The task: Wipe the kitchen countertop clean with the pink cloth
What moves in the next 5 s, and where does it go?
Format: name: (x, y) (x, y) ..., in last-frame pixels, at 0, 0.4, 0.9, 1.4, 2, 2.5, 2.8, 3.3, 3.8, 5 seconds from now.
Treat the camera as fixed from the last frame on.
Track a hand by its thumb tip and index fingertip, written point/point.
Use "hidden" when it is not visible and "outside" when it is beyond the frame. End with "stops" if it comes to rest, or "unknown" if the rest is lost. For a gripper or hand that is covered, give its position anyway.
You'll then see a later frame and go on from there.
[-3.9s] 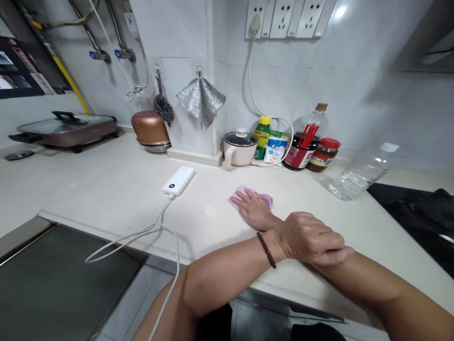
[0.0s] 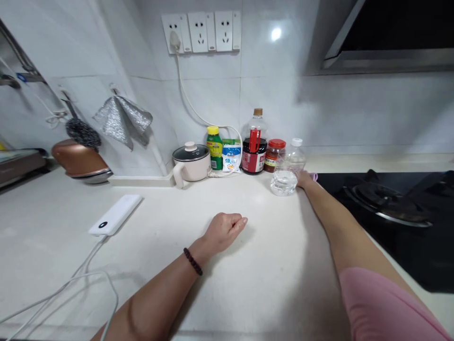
pink cloth: (312, 177) (317, 182) (343, 221) (291, 263) (372, 250) (371, 248) (370, 247) (371, 246) (371, 249) (268, 194)
clear plastic bottle with white cap: (288, 170) (288, 170) (288, 170) (288, 170) (288, 170) (298, 171) (283, 179) (276, 219) (225, 204) (207, 190)
left hand: (246, 220)/(232, 232) (244, 218)/(232, 231) (239, 215)/(230, 229) (238, 216)/(239, 224) (280, 203)/(258, 179) (301, 179)/(280, 163) (284, 189)/(271, 167) (263, 219)/(268, 198) (235, 200)/(217, 184) (225, 193)/(200, 175)
right hand: (284, 176)/(286, 168) (294, 181)/(292, 176) (325, 220)/(318, 208) (273, 275)/(263, 248) (349, 247)/(337, 229) (347, 245)/(335, 228) (347, 244)/(337, 228) (347, 244)/(338, 228) (349, 244)/(342, 231) unknown

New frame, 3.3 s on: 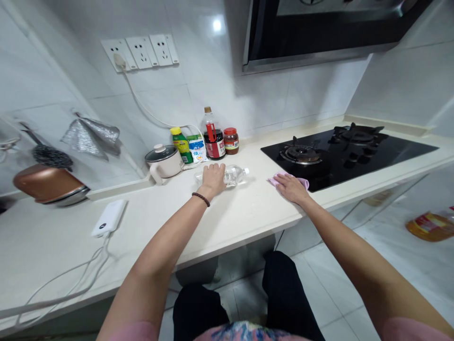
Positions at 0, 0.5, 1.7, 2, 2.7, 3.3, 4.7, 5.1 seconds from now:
pink cloth: (289, 182) (288, 183) (229, 170) (214, 167) (221, 173) (228, 179) (281, 186) (283, 191)
clear plastic bottle with white cap: (224, 177) (194, 176) (186, 173) (185, 173) (187, 172) (188, 175) stops
left hand: (225, 185)/(225, 170) (202, 177)/(187, 170) (195, 175)/(172, 167) (194, 176)/(175, 169) (195, 176)/(177, 170) (196, 176)/(179, 170) stops

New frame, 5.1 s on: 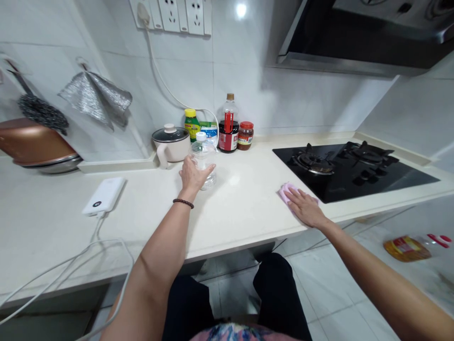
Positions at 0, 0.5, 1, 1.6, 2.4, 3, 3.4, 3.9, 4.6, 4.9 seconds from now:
pink cloth: (297, 197) (241, 213) (310, 203) (245, 205) (230, 176) (284, 171) (240, 162) (233, 178) (237, 179) (248, 176)
right hand: (287, 203)/(282, 193) (238, 229)/(227, 215) (305, 208)/(297, 196) (242, 217)/(231, 206) (222, 183)/(218, 176) (275, 172)/(274, 167) (232, 163)/(232, 159) (227, 185)/(222, 178) (232, 187)/(227, 180) unknown

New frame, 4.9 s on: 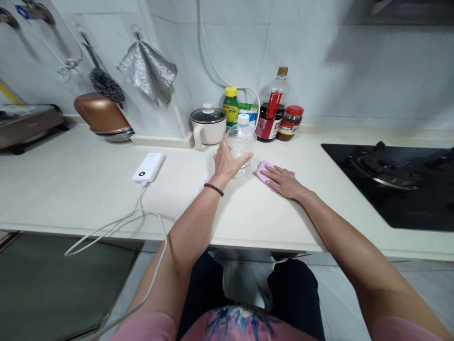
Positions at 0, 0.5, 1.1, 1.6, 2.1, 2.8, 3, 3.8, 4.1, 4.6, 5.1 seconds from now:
pink cloth: (287, 172) (308, 169) (280, 166) (268, 164) (355, 198) (252, 206) (251, 210) (254, 216) (259, 219) (254, 180) (212, 158)
clear plastic bottle with white cap: (241, 147) (240, 148) (239, 147) (241, 148) (242, 146) (243, 148) (244, 152) (270, 163) (292, 156) (313, 152) (313, 151)
left hand: (249, 156)/(230, 134) (249, 155)/(228, 134) (249, 156)/(226, 134) (252, 157)/(231, 135) (252, 163)/(230, 142) (250, 166)/(231, 147) (253, 168)/(233, 148) (255, 168)/(250, 171) (270, 225)/(267, 212) (260, 184)/(267, 179) (220, 159)/(220, 153)

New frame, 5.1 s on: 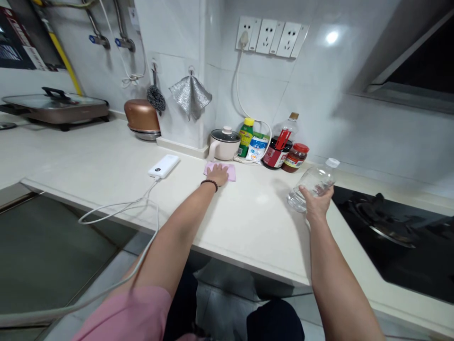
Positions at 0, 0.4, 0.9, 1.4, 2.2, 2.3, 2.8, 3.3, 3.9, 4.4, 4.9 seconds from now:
pink cloth: (221, 171) (228, 187) (204, 179) (199, 176) (199, 177) (200, 177) (272, 205) (240, 174) (198, 166) (188, 183) (181, 209)
clear plastic bottle with white cap: (312, 186) (310, 185) (308, 185) (308, 185) (273, 183) (290, 182) (313, 187) stops
left hand: (228, 174)/(229, 169) (233, 192)/(238, 184) (214, 183)/(216, 175) (206, 181)/(207, 172) (207, 182)/(208, 172) (210, 182)/(209, 172) (281, 216)/(282, 201) (250, 179)/(248, 171) (208, 170)/(206, 163) (200, 187)/(198, 176) (192, 218)/(195, 201)
right hand: (299, 187)/(327, 181) (297, 187)/(324, 182) (296, 187)/(321, 181) (296, 187)/(322, 178) (271, 194)/(284, 175) (279, 189)/(300, 173) (301, 188)/(328, 182) (312, 186)/(346, 180) (301, 189)/(323, 178) (294, 190)/(308, 179) (291, 189)/(302, 178)

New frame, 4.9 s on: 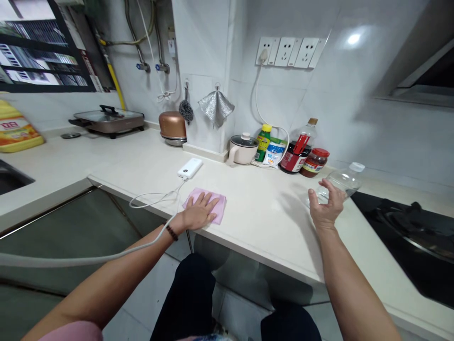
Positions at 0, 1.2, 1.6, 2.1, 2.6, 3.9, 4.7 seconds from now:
pink cloth: (206, 206) (251, 223) (271, 200) (278, 179) (289, 206) hidden (248, 186)
left hand: (216, 214)/(218, 199) (261, 239)/(264, 221) (283, 211)/(282, 197) (289, 187)/(285, 178) (303, 218)/(301, 204) unknown
right hand: (311, 191)/(322, 181) (309, 190)/(316, 181) (313, 190)/(321, 181) (315, 192)/(320, 183) (317, 191)/(322, 182) (307, 192)/(311, 183) (307, 191)/(310, 183)

